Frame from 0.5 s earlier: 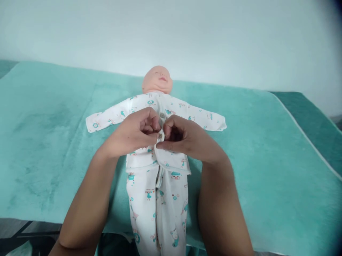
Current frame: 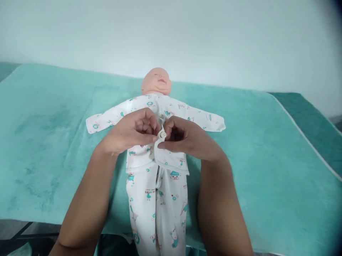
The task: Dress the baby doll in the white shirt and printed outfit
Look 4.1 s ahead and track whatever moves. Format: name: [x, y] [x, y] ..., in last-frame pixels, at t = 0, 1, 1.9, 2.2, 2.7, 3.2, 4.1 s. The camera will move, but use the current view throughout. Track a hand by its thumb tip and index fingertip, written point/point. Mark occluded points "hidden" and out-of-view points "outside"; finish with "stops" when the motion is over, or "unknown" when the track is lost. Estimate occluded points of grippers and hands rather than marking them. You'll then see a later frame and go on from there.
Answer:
baby doll: [157, 117] [157, 117] [157, 117] [157, 117] [157, 117] [152, 125] [153, 113]
printed button-up baby shirt: [158, 135] [156, 135] [155, 133] [156, 137] [156, 137] [156, 137] [156, 117]
printed baby pants: [158, 210] [158, 210] [158, 210] [154, 208] [154, 213] [153, 214] [152, 188]
left hand: [159, 139]/[154, 129] [140, 111]/[140, 113] [98, 140]/[98, 126] [127, 175]/[130, 166] [124, 205]/[126, 192] [140, 238]/[138, 228] [141, 144]/[138, 126]
right hand: [158, 147]/[171, 138] [168, 113]/[168, 98] [208, 142]/[212, 134] [176, 177]/[178, 170] [182, 223]/[186, 207] outside [180, 139]/[174, 123]

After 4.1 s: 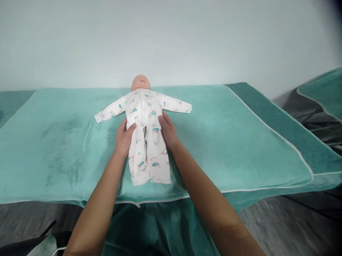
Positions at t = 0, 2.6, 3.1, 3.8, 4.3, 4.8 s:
printed button-up baby shirt: [144, 108] [144, 109] [144, 109] [145, 113] [151, 119] [151, 115]
white baby garment: [44, 247] hidden [218, 135] stops
left hand: [136, 124]/[133, 116] outside unknown

